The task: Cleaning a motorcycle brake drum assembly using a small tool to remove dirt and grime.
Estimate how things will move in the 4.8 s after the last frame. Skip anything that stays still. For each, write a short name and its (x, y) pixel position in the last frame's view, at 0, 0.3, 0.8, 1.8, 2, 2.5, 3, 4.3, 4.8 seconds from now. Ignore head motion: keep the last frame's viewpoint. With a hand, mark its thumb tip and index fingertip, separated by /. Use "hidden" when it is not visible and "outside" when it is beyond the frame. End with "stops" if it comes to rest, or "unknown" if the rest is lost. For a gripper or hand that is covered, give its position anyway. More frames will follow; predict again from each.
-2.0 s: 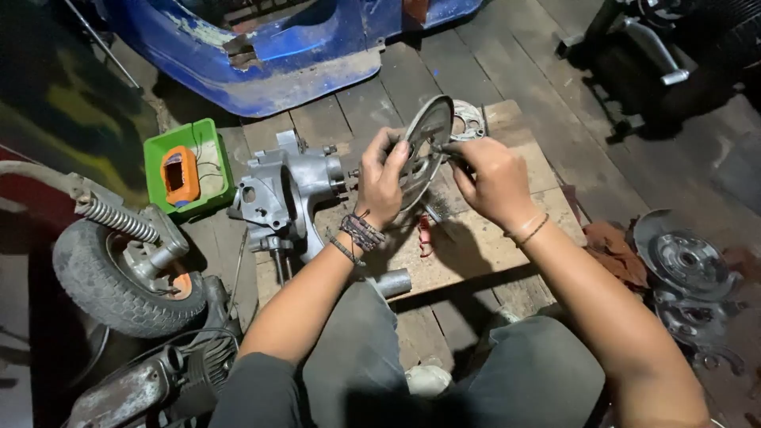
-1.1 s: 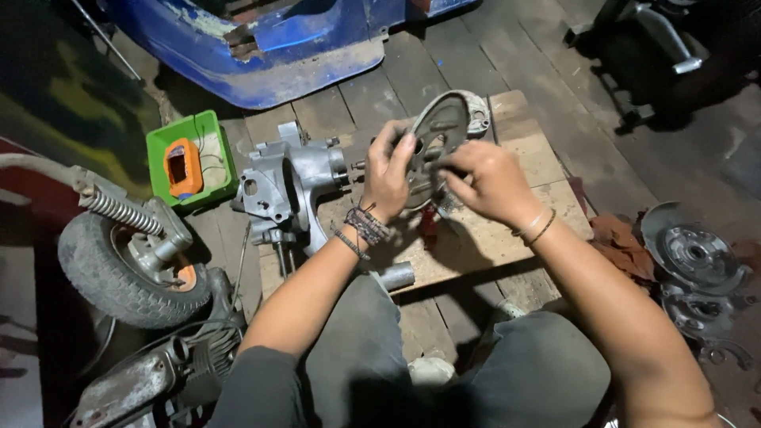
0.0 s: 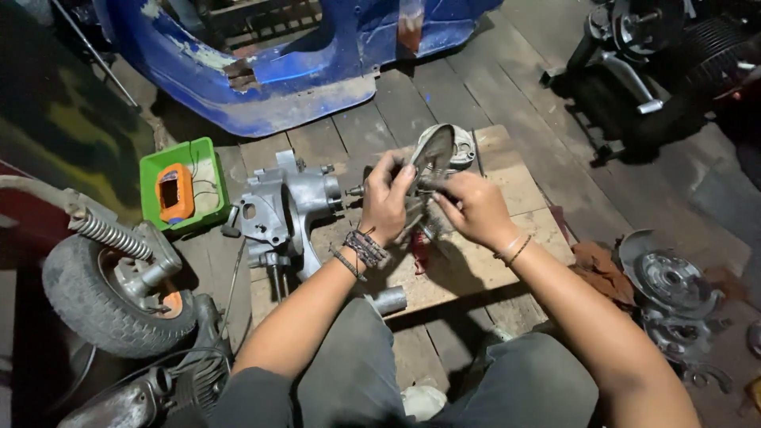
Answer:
round grey metal brake backing plate: (427, 178) (423, 175) (413, 170) (419, 171) (417, 173) (420, 175) (417, 170) (415, 169) (426, 175)
small dark wire brush: (440, 193) (443, 178) (435, 200) (443, 198) (449, 178) (443, 201) (457, 175) (470, 163) (460, 170)
left hand: (411, 160)/(416, 172) (406, 159)/(411, 170) (397, 157)/(404, 167) (408, 161)/(414, 171) (407, 159)/(415, 171) (405, 157)/(414, 168) (395, 155)/(403, 168) (382, 157)/(392, 165) (362, 149)/(377, 143)
right hand: (434, 197)/(434, 189) (448, 189)/(444, 181) (435, 207)/(426, 199) (440, 203)/(432, 195) (448, 185)/(443, 176) (440, 205)/(433, 196) (455, 177)/(452, 171) (473, 166)/(467, 160) (462, 166)/(456, 166)

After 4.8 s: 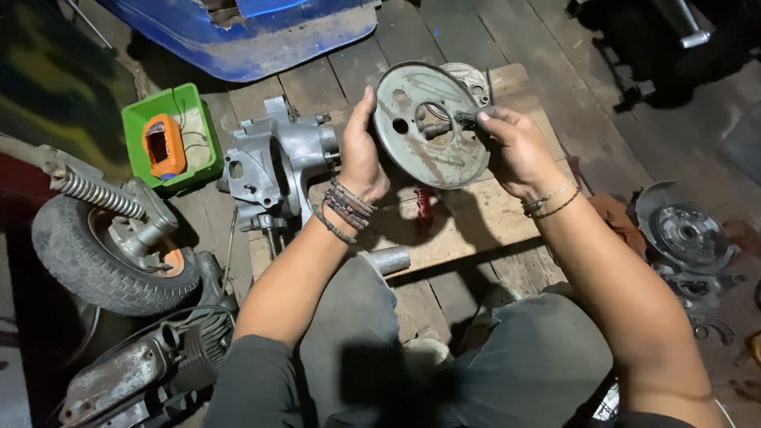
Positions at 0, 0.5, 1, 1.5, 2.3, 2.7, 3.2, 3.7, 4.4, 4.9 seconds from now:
round grey metal brake backing plate: (433, 125) (433, 124) (431, 124) (428, 120) (434, 99) (448, 99) (460, 107) (493, 83) (471, 95) (460, 130)
small dark wire brush: (472, 119) (474, 117) (476, 116) (505, 98) (503, 101) (527, 97) hidden hidden hidden hidden
left hand: (358, 94)/(376, 86) (366, 81)/(407, 92) (358, 86)/(400, 94) (352, 91)/(378, 90) (444, 130)/(436, 109) (462, 176)/(469, 141) (467, 184)/(477, 154) (435, 116)/(414, 83) (437, 119)/(436, 126) (424, 112)/(430, 127)
right hand: (475, 113)/(468, 113) (482, 112)/(477, 111) (480, 109)/(478, 107) (521, 95)/(517, 95) (509, 100)/(504, 96) (529, 91)/(523, 88) (513, 89)/(496, 108) (571, 68)/(542, 94) (536, 76)/(513, 101) (517, 93)/(504, 108)

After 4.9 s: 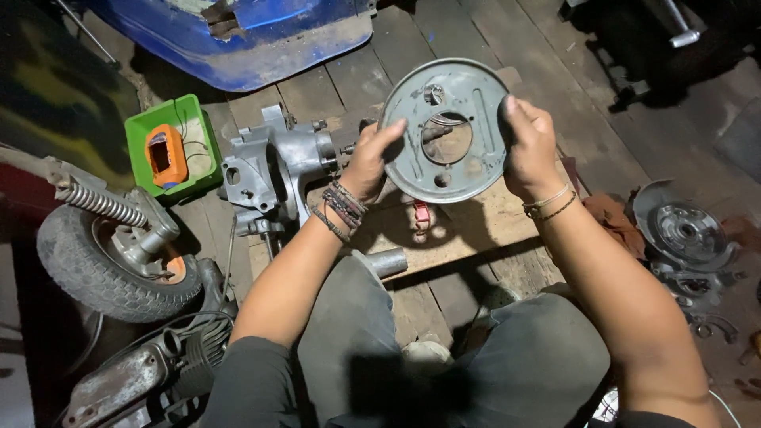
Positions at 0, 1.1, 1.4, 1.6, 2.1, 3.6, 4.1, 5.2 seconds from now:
round grey metal brake backing plate: (448, 133) (420, 112) (420, 110) (410, 107) (408, 101) (410, 105) (403, 109) (411, 103)
small dark wire brush: hidden (462, 119) (460, 117) (449, 140) (459, 124) (471, 105) (427, 147) (447, 129)
left hand: (412, 117)/(419, 131) (383, 117)/(386, 124) (383, 119)/(387, 128) (378, 119)/(374, 130) (380, 112)/(375, 125) (375, 120)/(373, 126) (374, 121)/(369, 127) (379, 111)/(377, 122)
right hand: (502, 95)/(490, 111) (468, 128)/(468, 118) (469, 128)/(468, 117) (446, 150)/(444, 138) (464, 132)/(461, 127) (484, 113)/(476, 108) (431, 152)/(427, 152) (457, 138)/(447, 132)

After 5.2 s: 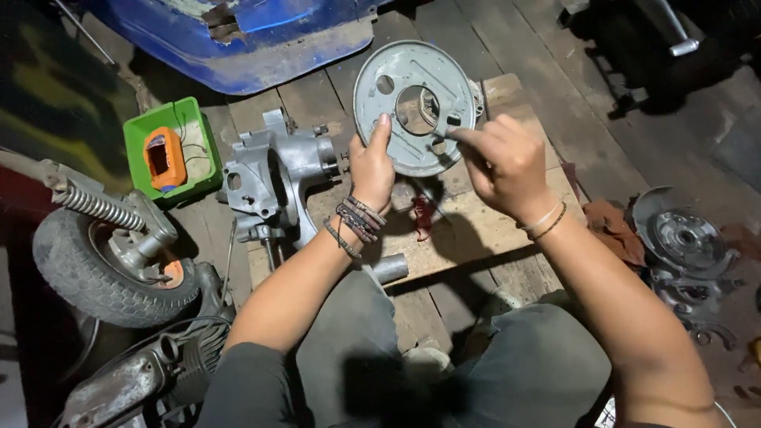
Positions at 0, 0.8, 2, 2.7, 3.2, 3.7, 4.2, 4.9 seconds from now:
small dark wire brush: (452, 136) (433, 152) (458, 131) (436, 146) (449, 136) (450, 132) (433, 150) (449, 134)
right hand: (461, 144)/(452, 138) (451, 153)/(442, 154) (477, 142)/(466, 138) (452, 152)/(440, 151) (470, 143)/(456, 139) (470, 140)/(458, 140) (453, 159)/(442, 157) (466, 147)/(454, 144)

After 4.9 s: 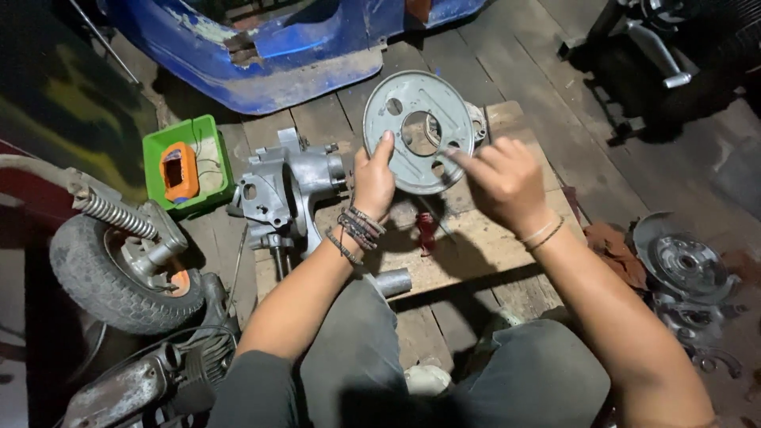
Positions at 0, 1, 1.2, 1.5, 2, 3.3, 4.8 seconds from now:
round grey metal brake backing plate: (419, 132) (410, 131) (416, 131) (417, 133) (420, 136) (418, 131) (397, 114)
small dark wire brush: (451, 152) (458, 148) (435, 173) (434, 166) (464, 150) (468, 146) (436, 170)
right hand: (467, 165)/(455, 162) (474, 151)/(463, 149) (450, 177)/(441, 176) (451, 171)/(438, 169) (479, 151)/(467, 149) (485, 147)/(476, 145) (442, 186)/(439, 175)

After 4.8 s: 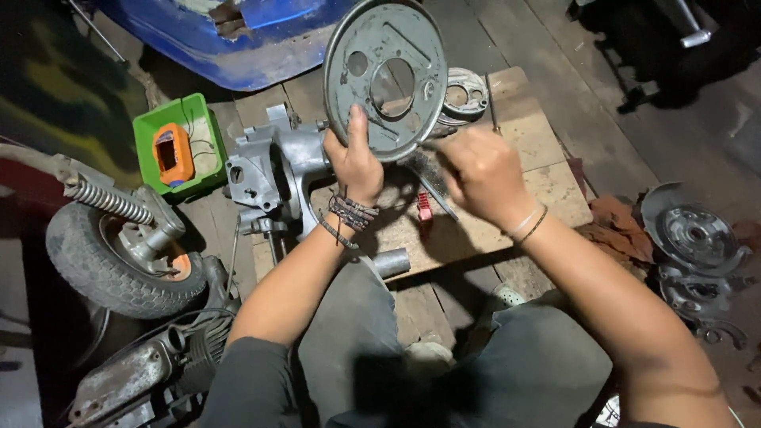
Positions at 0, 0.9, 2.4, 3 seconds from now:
round grey metal brake backing plate: (388, 83) (389, 83) (423, 106) (447, 139)
small dark wire brush: (432, 145) (453, 121) (480, 105) (513, 117)
left hand: (360, 109)/(372, 116) (367, 100)/(374, 100) (381, 104)/(382, 113) (427, 121)/(426, 138)
right hand: (439, 161)/(435, 150) (461, 145)/(456, 134) (489, 105)/(480, 104) (524, 102)/(510, 80)

